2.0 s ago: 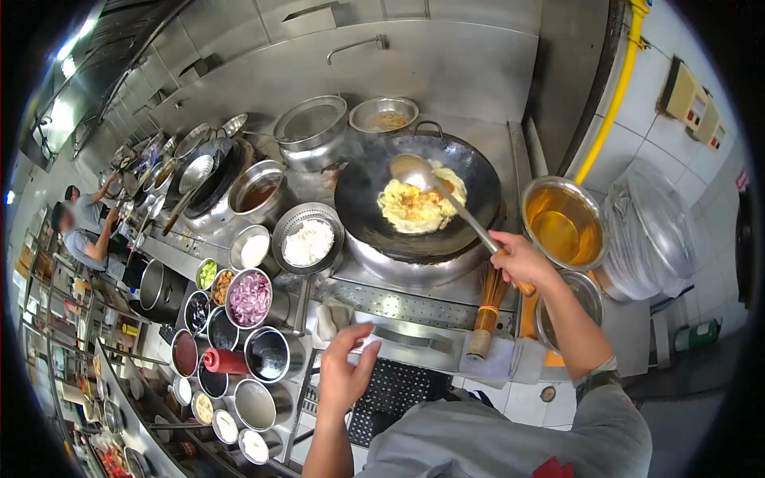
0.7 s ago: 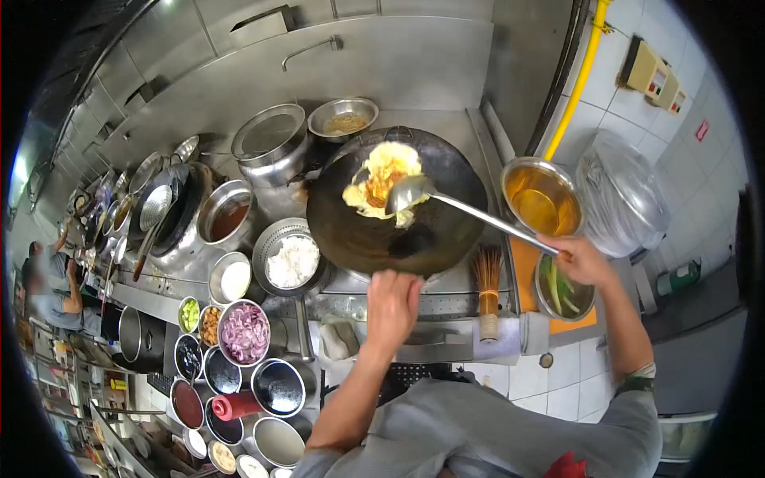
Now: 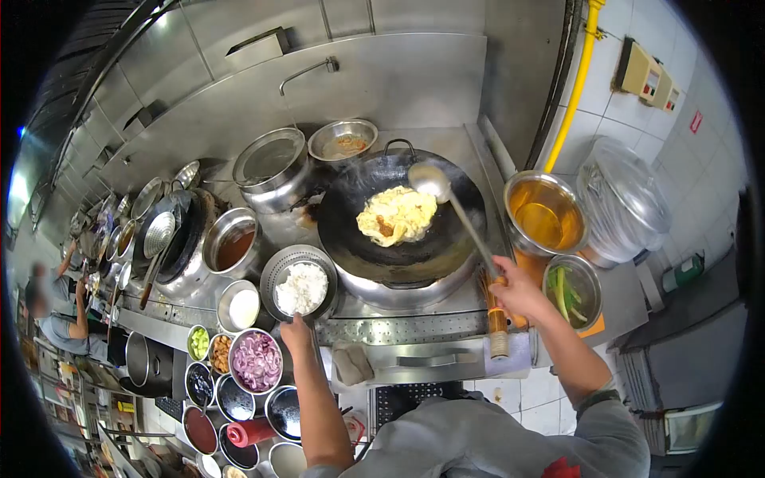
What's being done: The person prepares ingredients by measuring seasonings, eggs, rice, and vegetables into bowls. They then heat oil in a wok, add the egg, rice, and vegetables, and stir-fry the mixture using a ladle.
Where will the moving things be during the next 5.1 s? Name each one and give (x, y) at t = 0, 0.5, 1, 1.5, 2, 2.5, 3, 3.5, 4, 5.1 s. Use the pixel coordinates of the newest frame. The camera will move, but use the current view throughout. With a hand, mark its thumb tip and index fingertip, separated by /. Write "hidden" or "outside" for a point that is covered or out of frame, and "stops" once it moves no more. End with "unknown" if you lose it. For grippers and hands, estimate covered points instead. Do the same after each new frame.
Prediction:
long steel ladle with wooden handle: (470, 231) (441, 232) (488, 223) (523, 225) hidden hidden hidden hidden hidden hidden
steel bowl for rice: (300, 287) (301, 284) (317, 233) (389, 185) (328, 409) outside hidden hidden hidden outside
left hand: (297, 314)/(294, 319) (294, 307)/(296, 305) (300, 264)/(301, 266) (371, 197)/(369, 191) unknown
right hand: (496, 287)/(494, 261) (490, 278)/(483, 249) (538, 282)/(528, 251) (586, 300)/(573, 270) unknown

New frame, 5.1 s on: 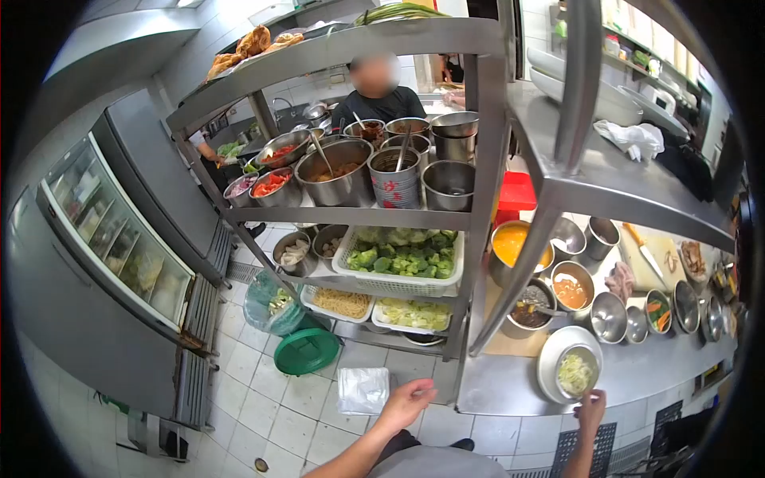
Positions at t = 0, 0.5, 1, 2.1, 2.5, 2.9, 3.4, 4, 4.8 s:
steel bowl for shredded vegetables: (576, 372) (582, 370) (564, 438) (432, 445) (451, 461) outside hidden hidden hidden
left hand: (434, 394)/(431, 385) (334, 372)/(338, 365) (372, 380)/(379, 377) (416, 426)/(415, 425) (437, 440)/(433, 439) outside unknown
right hand: (587, 391)/(590, 393) (593, 384)/(592, 388) (575, 466)/(570, 470) (455, 471)/(461, 474) outside outside unknown

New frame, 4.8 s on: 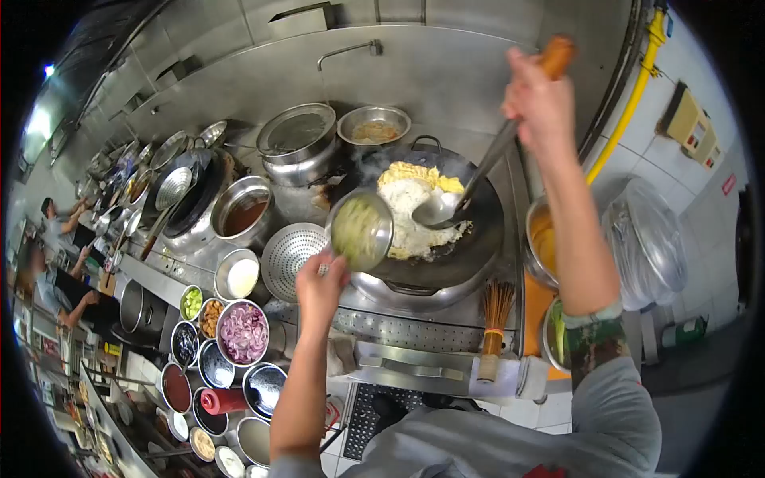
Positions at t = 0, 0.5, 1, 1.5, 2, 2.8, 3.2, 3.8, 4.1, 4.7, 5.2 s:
long steel ladle with wooden handle: (495, 151) (476, 151) (449, 189) (440, 199) (425, 216) (493, 174) (459, 195) (461, 150) (476, 175) (448, 188) (449, 171)
large black wok: (417, 217) (417, 217) (417, 217) (417, 217) (417, 217) (420, 238) (420, 230) (417, 217) (415, 242) (420, 221) (416, 212)
steel bowl for shredded vegetables: (360, 231) (347, 197) outside hidden hidden hidden hidden hidden hidden hidden outside
left hand: (340, 259)/(337, 264) (336, 229)/(337, 234) outside/(175, 474) outside outside/(203, 472) (432, 354)/(423, 352) (420, 345)/(412, 344) (417, 293)/(407, 288) (425, 317)/(416, 316) (416, 324)/(408, 321) (421, 296)/(409, 290)
right hand: (508, 49)/(524, 73) (485, 79)/(494, 100) (471, 103)/(470, 91) (422, 210)/(413, 194) (458, 113)/(451, 158) (511, 94)/(518, 119) (470, 119)/(475, 146) (474, 77)/(482, 100) (491, 81)/(500, 98) (466, 109)/(468, 132) (511, 116)/(495, 110)

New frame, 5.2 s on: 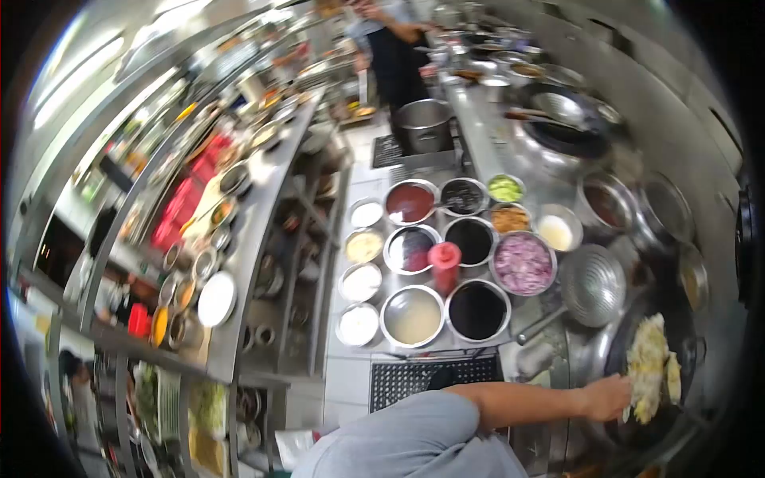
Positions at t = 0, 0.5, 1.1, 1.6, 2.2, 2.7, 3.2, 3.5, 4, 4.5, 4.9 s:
large black wok: (653, 368) (656, 364) (647, 384) (634, 385) (652, 373) (640, 382) (634, 385) (649, 373) stops
left hand: (614, 418)/(616, 406) (616, 421)/(620, 408) (584, 435)/(589, 425) (578, 432)/(581, 424) (623, 419)/(626, 410) (575, 436)/(577, 429) (581, 436)/(582, 430) (617, 421)/(624, 412) (450, 285)/(427, 256) (442, 271)/(412, 248) (459, 269)/(429, 249)

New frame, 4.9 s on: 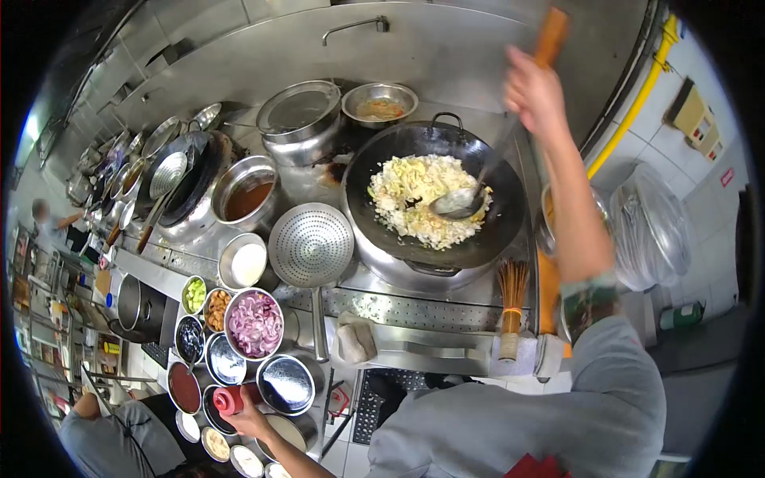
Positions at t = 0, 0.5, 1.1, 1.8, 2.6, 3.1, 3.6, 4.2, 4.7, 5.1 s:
long steel ladle with wooden handle: (502, 141) (514, 136) (555, 207) (526, 224) (492, 167) (512, 161) (499, 170) (505, 163) (478, 169) (483, 173)
large black wok: (434, 195) (434, 195) (434, 195) (434, 195) (434, 195) (437, 223) (438, 221) (431, 197) stops
red squeeze bottle: (237, 398) (210, 400) (372, 208) (299, 291) (238, 401) stops
left hand: (240, 389)/(219, 404) (218, 395)/(176, 386) (410, 218)/(392, 187) (325, 277)/(297, 244) (242, 406)/(206, 424) (477, 307)/(458, 305) (467, 304)/(453, 297) (413, 292)/(396, 275) (329, 330)/(310, 328) (319, 325)/(300, 340)
right hand: (510, 51)/(527, 79) (543, 74)/(549, 99) (590, 164)/(585, 196) (593, 184)/(591, 210) (511, 86)/(508, 101) (514, 51)/(523, 64) (501, 69)/(513, 90) (543, 85)/(547, 108) (503, 94)/(512, 120) (513, 100)/(520, 127)

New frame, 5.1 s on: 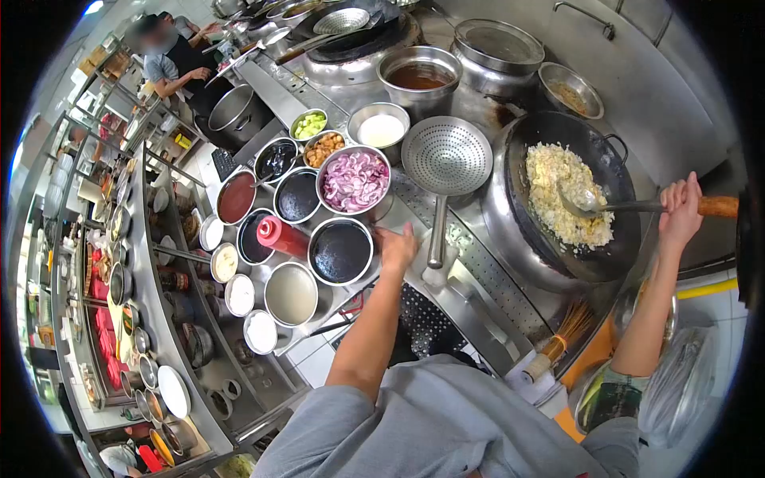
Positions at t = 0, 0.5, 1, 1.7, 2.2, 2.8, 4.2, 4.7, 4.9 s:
long steel ladle with wooden handle: (639, 207) (662, 190) (654, 187) (655, 197) (664, 200) (658, 154) (697, 218) (661, 170) (649, 167)
large black wok: (571, 197) (571, 197) (581, 202) (592, 202) (610, 194) (610, 194) (601, 196) stops
perforated steel strainer with handle: (446, 155) (446, 155) (446, 155) (446, 155) (457, 155) (439, 160) (468, 153) stops
left hand: (409, 223)/(380, 225) (407, 445)/(488, 398) (557, 281)/(550, 271) (543, 283)/(539, 274) (499, 225)/(496, 198) (414, 222)/(401, 195) (567, 277)/(569, 267) (468, 316)/(468, 312) (467, 315)/(466, 309)
right hand: (693, 174)/(686, 197) (710, 147)/(705, 170) (693, 148)/(689, 165) (688, 144)/(684, 165) (696, 159)/(692, 181) (678, 98)/(679, 124) unknown

